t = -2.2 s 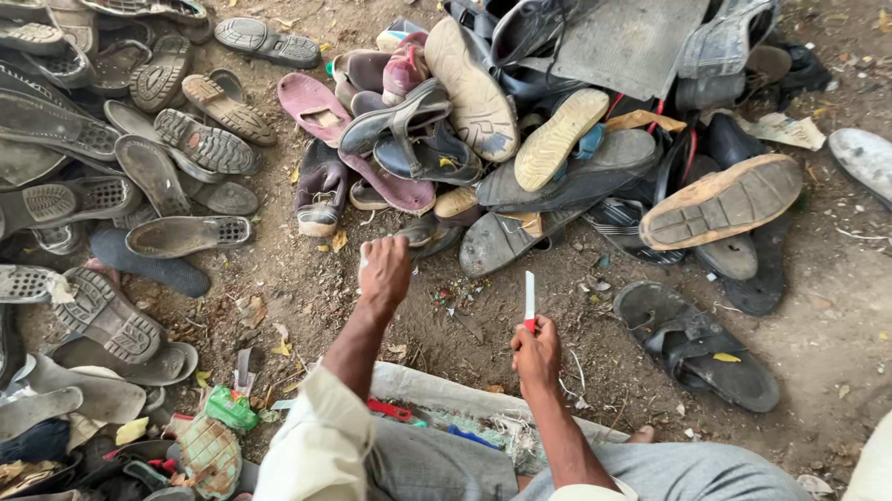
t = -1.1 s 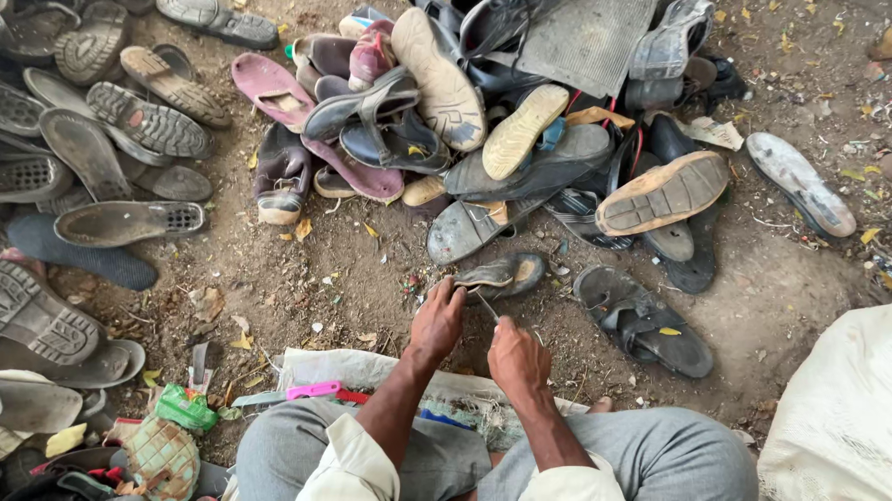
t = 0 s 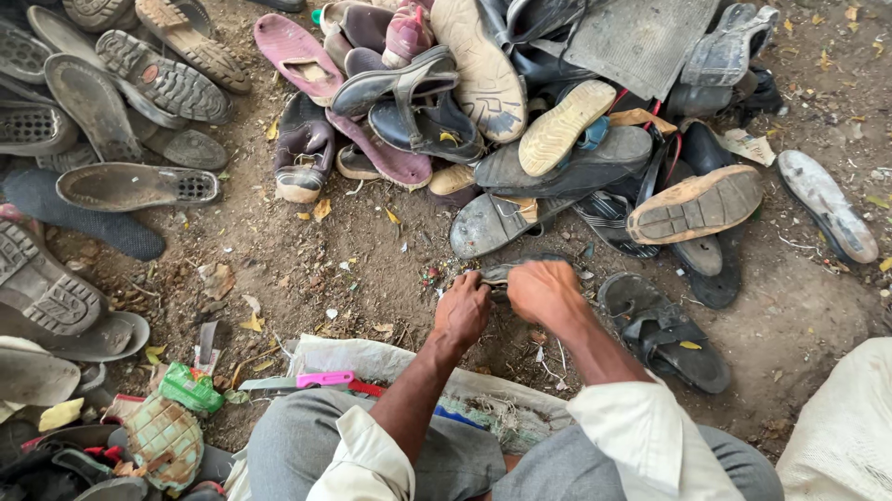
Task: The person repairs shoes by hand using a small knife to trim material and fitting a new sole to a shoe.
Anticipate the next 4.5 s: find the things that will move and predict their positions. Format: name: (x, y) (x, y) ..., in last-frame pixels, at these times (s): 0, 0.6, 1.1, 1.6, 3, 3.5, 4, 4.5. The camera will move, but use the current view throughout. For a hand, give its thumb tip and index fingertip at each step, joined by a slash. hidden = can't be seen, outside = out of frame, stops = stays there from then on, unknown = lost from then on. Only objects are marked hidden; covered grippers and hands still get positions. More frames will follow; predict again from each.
small knife with red handle: hidden hidden (513, 290) (500, 312) (510, 305) (509, 306) (511, 296) (508, 306)
small dark worn shoe with tan insole: (502, 277) (506, 273) (508, 274) (514, 281) (506, 276) (509, 272) (519, 273) (512, 268)
right hand: (529, 290)/(531, 301) (521, 292)/(523, 296) (536, 302)/(532, 304) (513, 333)/(514, 333) (514, 310)/(516, 312) (511, 314)/(512, 318) (513, 310)/(516, 311) (511, 316)/(513, 322)

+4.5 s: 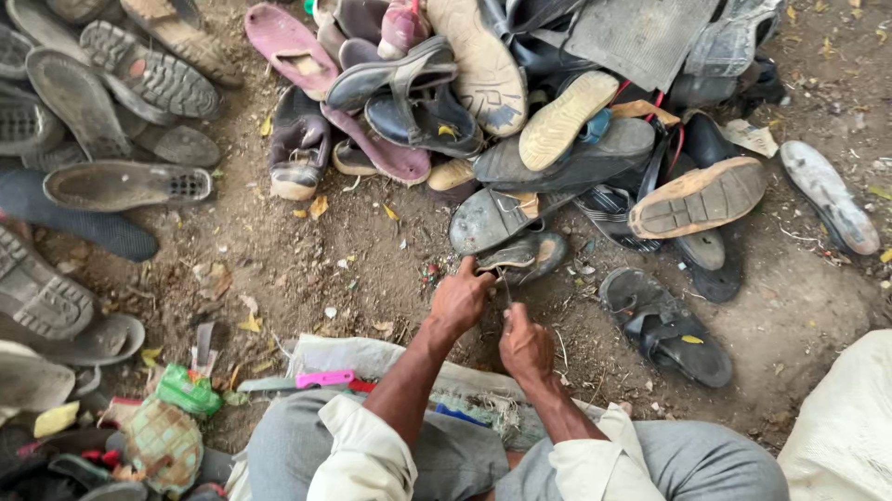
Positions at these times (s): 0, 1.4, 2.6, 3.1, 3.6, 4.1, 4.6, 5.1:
small knife with red handle: (509, 299) (506, 297) hidden (491, 312) (492, 312) (487, 319) stops
left hand: (484, 287)/(492, 283) (490, 287)/(490, 286) (494, 290)/(485, 289) (524, 294)/(531, 260) (522, 290)/(528, 257) (527, 287)/(530, 254) stops
right hand: (512, 310)/(514, 316) (505, 310)/(512, 310) (497, 312)/(495, 313) (488, 310)/(486, 318) (487, 312)/(481, 320) (484, 325)/(480, 333) (484, 326)/(481, 336) (475, 315)/(477, 329)

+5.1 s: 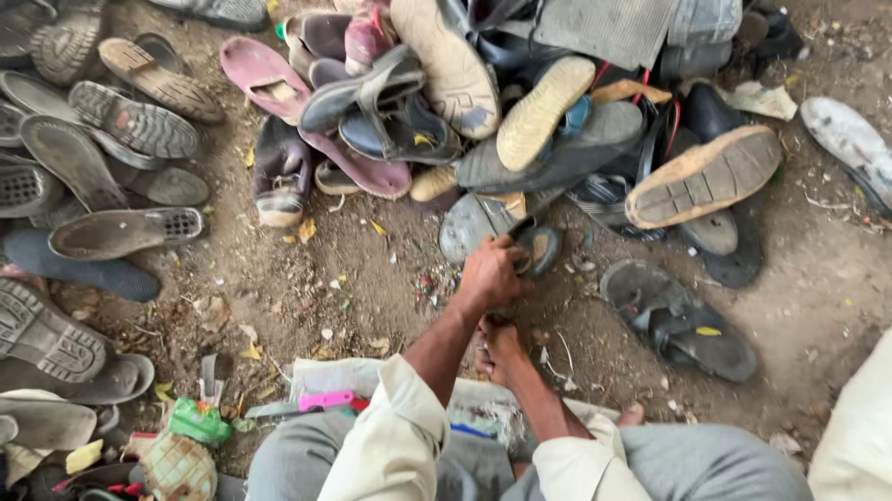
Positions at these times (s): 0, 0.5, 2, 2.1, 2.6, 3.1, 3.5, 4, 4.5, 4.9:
small knife with red handle: (491, 322) (492, 323) (496, 320) (496, 316) (503, 327) (495, 329) (501, 333) (500, 297) (498, 304) (489, 308)
small dark worn shoe with tan insole: (517, 264) (514, 262) (446, 289) (447, 284) (451, 282) (447, 280) (443, 281) (440, 265) stops
left hand: (527, 286)/(523, 253) (530, 287)/(522, 254) (476, 268)/(467, 267) (475, 271)/(467, 270) (477, 266)/(471, 265) (476, 264)/(469, 267) (469, 256)/(463, 257) (464, 247)/(459, 249) stops
right hand: (478, 316)/(481, 330) (475, 318)/(478, 327) (503, 323)/(509, 338) (499, 316)/(507, 328) (505, 333)/(514, 341) (498, 334)/(503, 343) (503, 333)/(510, 344) (502, 298)/(506, 312) (498, 315)/(501, 325) (488, 316)/(485, 330)

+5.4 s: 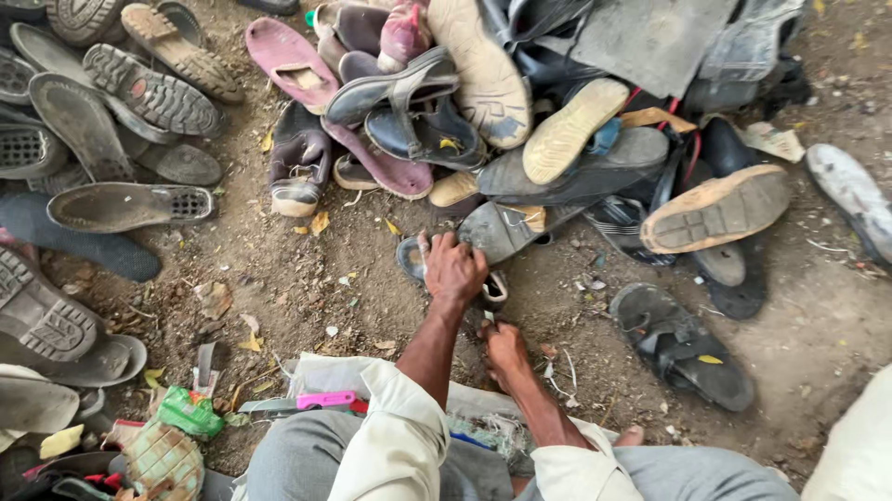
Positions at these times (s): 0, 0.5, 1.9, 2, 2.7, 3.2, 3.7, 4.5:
small knife with red handle: (489, 319) (524, 297) (525, 302) (523, 299) (522, 306) (513, 323) (507, 319) (516, 305)
small dark worn shoe with tan insole: (452, 280) (477, 285) (473, 294) (473, 292) (473, 292) (472, 300) (472, 296) (492, 303)
left hand: (478, 248)/(469, 254) (502, 299)/(474, 278) (514, 297)/(506, 281) (513, 289)/(506, 278) (507, 286)/(502, 277) (505, 284)/(500, 277) (505, 283)/(500, 277) (517, 276)/(502, 278)
right hand: (486, 320)/(480, 334) (529, 298)/(530, 313) (529, 309)/(529, 326) (525, 302)/(526, 317) (522, 311)/(521, 326) (517, 326)/(514, 336) (510, 334)/(506, 340) (520, 304)/(523, 313)

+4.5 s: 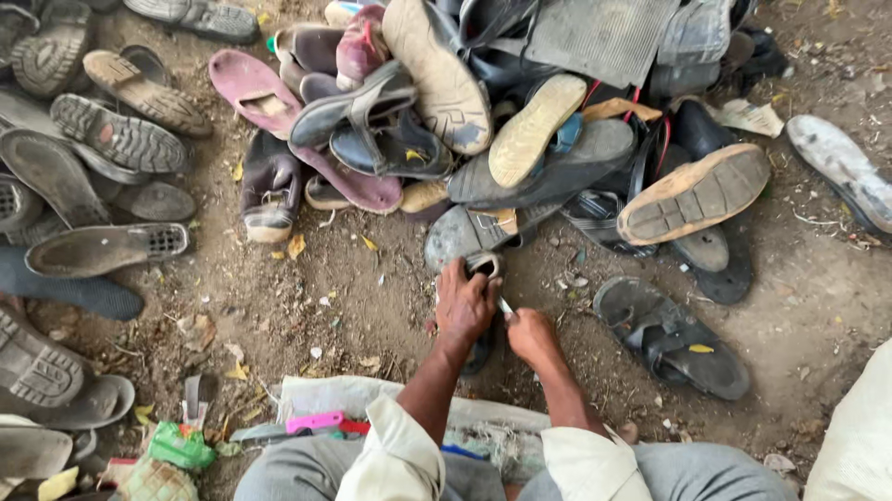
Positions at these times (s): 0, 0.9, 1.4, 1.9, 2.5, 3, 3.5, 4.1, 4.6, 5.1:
small knife with red handle: (506, 309) (512, 321) (510, 329) (508, 331) (505, 343) (505, 359) (493, 379) (490, 381) (472, 385) (476, 389)
right hand: (509, 308)/(513, 317) (512, 330)/(517, 338) (509, 336)/(516, 347) (509, 342)/(515, 351) (503, 341)/(509, 354) (502, 361)/(503, 377) (489, 384)/(491, 395) (487, 383)/(487, 401) (479, 389)/(470, 412) (474, 383)/(469, 397)

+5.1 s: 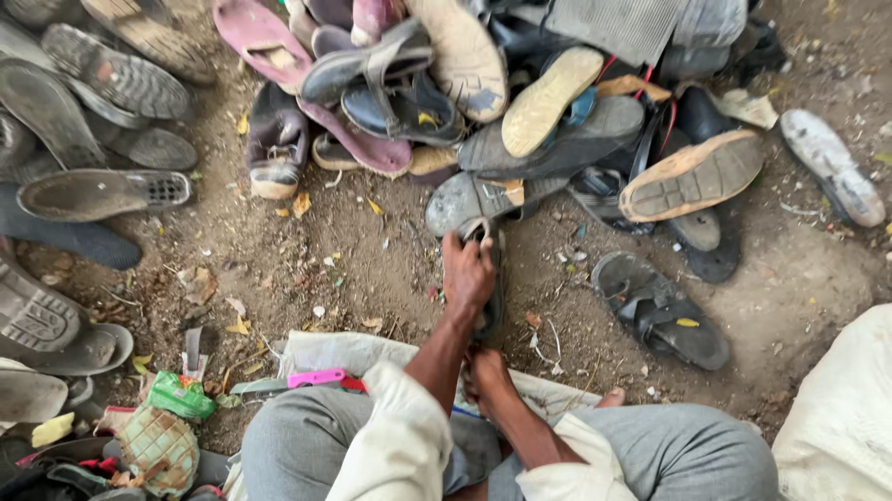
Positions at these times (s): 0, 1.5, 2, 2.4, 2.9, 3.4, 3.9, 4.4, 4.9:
small knife with red handle: (471, 352) (503, 305) (495, 305) (487, 317) (503, 289) (503, 280) (497, 285) (487, 301) (474, 296)
small dark worn shoe with tan insole: (481, 278) (447, 270) (446, 266) (445, 274) (448, 288) (452, 275) (452, 276) (453, 282) (447, 270)
left hand: (486, 241)/(480, 252) (479, 260)/(465, 261) (477, 257)/(465, 260) (476, 257)/(461, 261) (489, 263)/(458, 254) (478, 272)/(457, 242) (473, 264)/(456, 252) (466, 255)/(455, 256) (460, 243)/(451, 249)
right hand: (469, 346)/(463, 360) (507, 310)/(505, 317) (498, 309)/(493, 319) (488, 319)/(480, 329) (505, 283)/(507, 289) (506, 284)/(502, 296) (497, 283)/(493, 294) (484, 295)/(478, 308) (476, 298)/(468, 303)

